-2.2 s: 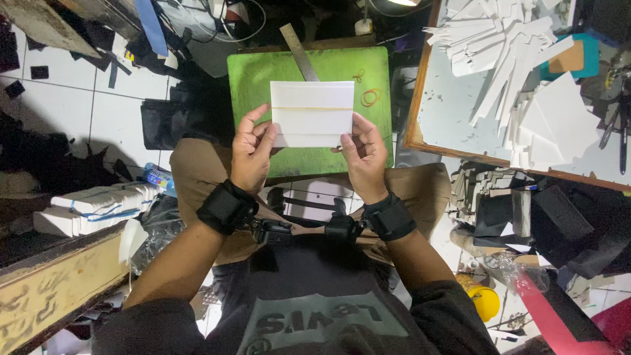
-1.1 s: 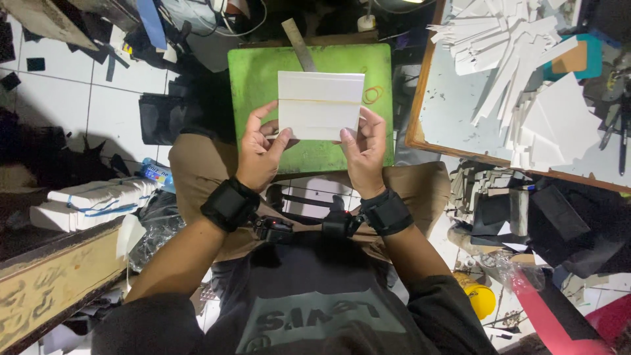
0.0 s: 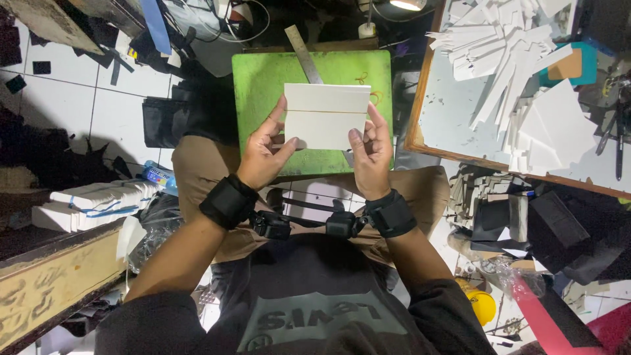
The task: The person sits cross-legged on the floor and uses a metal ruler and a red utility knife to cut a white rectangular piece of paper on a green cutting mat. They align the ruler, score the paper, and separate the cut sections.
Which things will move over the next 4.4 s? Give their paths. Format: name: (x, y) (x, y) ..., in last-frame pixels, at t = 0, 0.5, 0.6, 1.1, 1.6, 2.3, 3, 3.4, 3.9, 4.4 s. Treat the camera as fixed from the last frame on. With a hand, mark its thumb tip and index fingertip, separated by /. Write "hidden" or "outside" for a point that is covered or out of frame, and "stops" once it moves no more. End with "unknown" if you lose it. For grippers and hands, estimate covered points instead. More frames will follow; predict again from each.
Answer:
white paper stack with rubber band: (326, 116) (319, 112) (319, 112) (318, 109) (321, 106) (293, 107) (286, 122) (283, 119) (284, 116) (284, 114)
metal ruler: (307, 61) (307, 61) (307, 61) (307, 61) (307, 61) (307, 61) (307, 61) (307, 61) (312, 105) (309, 104)
left hand: (297, 141)/(282, 95) (292, 137)/(277, 100) (291, 136)/(275, 104) (290, 133)/(283, 114) (291, 130)/(283, 110) (260, 115)/(261, 96) (259, 99)/(258, 87) (270, 109)/(257, 83) (291, 137)/(282, 93) (293, 138)/(283, 92)
right hand: (351, 133)/(368, 102) (347, 135)/(358, 110) (346, 135)/(357, 111) (344, 137)/(356, 111) (346, 136)/(358, 111) (343, 146)/(348, 125) (347, 143)/(354, 131) (337, 150)/(352, 138) (338, 152)/(354, 146) (342, 151)/(347, 146)

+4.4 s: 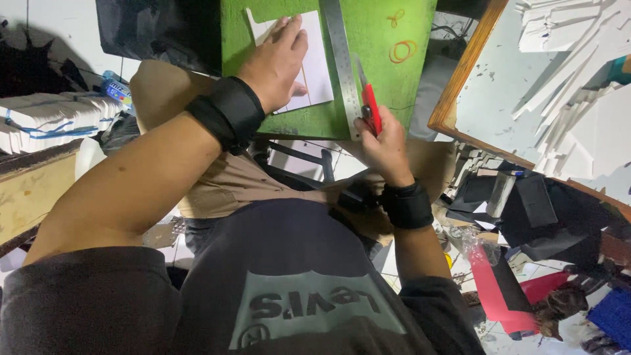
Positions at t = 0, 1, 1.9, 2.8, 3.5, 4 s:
metal ruler: (343, 61) (317, 60) (319, 62) stops
red utility knife: (371, 104) (330, 129) stops
right hand: (358, 122)/(366, 116) (327, 145)/(335, 112) stops

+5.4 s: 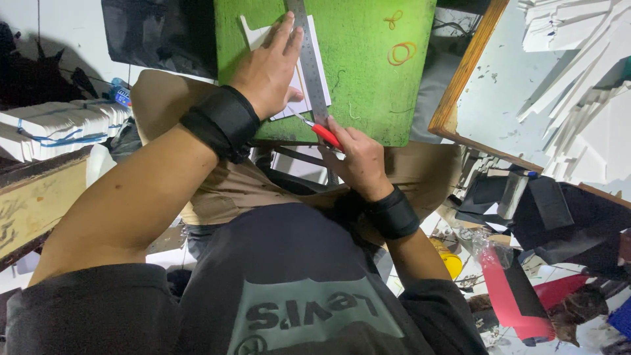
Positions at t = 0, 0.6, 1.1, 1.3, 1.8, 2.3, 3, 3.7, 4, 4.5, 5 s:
white paper stack with rubber band: (293, 67) (292, 68) (292, 68) (292, 69) (281, 60) (279, 65) (279, 64) (286, 60) (284, 60) (282, 67) (282, 56)
red utility knife: (326, 134) (327, 134) (329, 136) (331, 135) (343, 74) (322, 47) (321, 50) (338, 131) (348, 88) (320, 44) (330, 90)
left hand: (300, 100)/(297, 29) (302, 98)/(296, 28) (311, 96)/(295, 29) (312, 97)/(293, 31) (307, 98)/(299, 70) (301, 84)/(296, 72) (309, 81)/(304, 57) (313, 92)/(303, 66) (308, 94)/(301, 75) (303, 85)/(300, 67) (311, 81)/(304, 67)
right hand: (324, 149)/(328, 116) (324, 149)/(328, 117) (323, 149)/(328, 118) (322, 150)/(330, 119) (347, 105)/(356, 67) (332, 76)/(332, 35) (333, 85)/(328, 44) (351, 168)/(345, 132) (359, 126)/(359, 79) (331, 75)/(328, 32) (341, 128)/(335, 86)

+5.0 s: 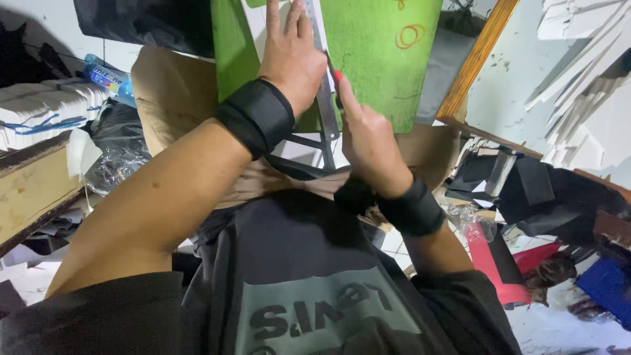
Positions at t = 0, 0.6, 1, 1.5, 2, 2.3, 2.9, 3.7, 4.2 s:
red utility knife: (338, 79) (365, 92) (334, 25) (338, 74) (352, 117) (344, 34) (341, 80) (341, 26) (336, 32)
left hand: (315, 67)/(307, 51) (314, 83)/(305, 63) (307, 71)/(305, 41) (316, 69)/(309, 52) (315, 84)/(307, 60) (307, 63)/(304, 47) (315, 70)/(309, 48) (319, 85)/(306, 28) (311, 61)/(311, 40)
right hand: (348, 120)/(345, 75) (374, 129)/(378, 83) (341, 59)/(344, 13) (350, 117)/(346, 72) (372, 157)/(363, 115) (352, 74)/(356, 24) (352, 122)/(348, 77) (349, 64)/(353, 16) (348, 78)/(343, 25)

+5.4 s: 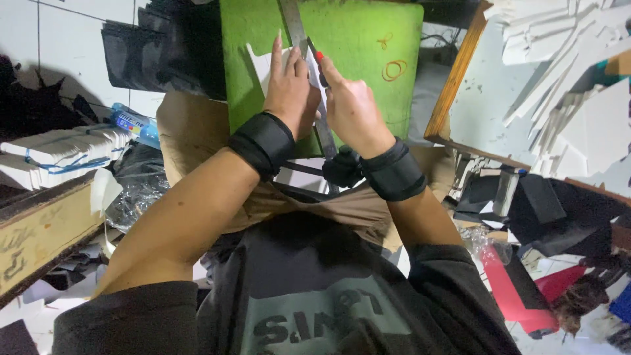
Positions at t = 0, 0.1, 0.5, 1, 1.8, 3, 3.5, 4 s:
red utility knife: (320, 61) (327, 87) (365, 96) (373, 68) (375, 80) stops
bunch of narrow white paper strips: hidden hidden (341, 78) (340, 79) (346, 63) (336, 68) (339, 69) (484, 86)
left hand: (314, 109)/(307, 68) (314, 108)/(307, 83) (317, 112)/(305, 89) (316, 116)/(305, 89) (318, 116)/(308, 87) (316, 114)/(308, 90) (318, 113)/(309, 86) (319, 114)/(304, 81)
right hand: (333, 93)/(323, 54) (340, 120)/(332, 78) (371, 126)/(373, 89) (373, 108)/(374, 61) (350, 102)/(353, 91) (349, 104)/(349, 97) (353, 104)/(353, 98) (462, 120)/(468, 108)

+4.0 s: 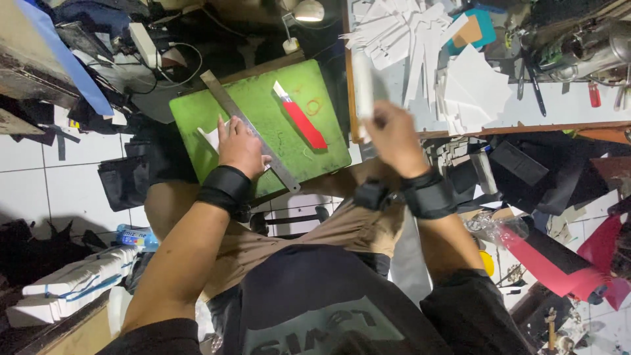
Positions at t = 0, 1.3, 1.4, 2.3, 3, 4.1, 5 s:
white paper stack with rubber band: (229, 148) (251, 158) (252, 160) (235, 152) (233, 153) (232, 151) (258, 143)
metal ruler: (250, 131) (249, 126) (251, 127) (256, 139) (254, 139) (252, 140) (266, 140)
left hand: (269, 161)/(250, 142) (245, 145)/(220, 128) (246, 146)/(229, 136) (217, 138)/(213, 138) (215, 139)/(209, 137) (212, 137)/(207, 139) (234, 133)/(233, 133)
right hand: (364, 119)/(365, 110) (299, 172)/(295, 157) (299, 165)/(297, 157) (318, 178)/(301, 161) (311, 179)/(298, 163) (310, 177)/(297, 161) (312, 183)/(304, 157)

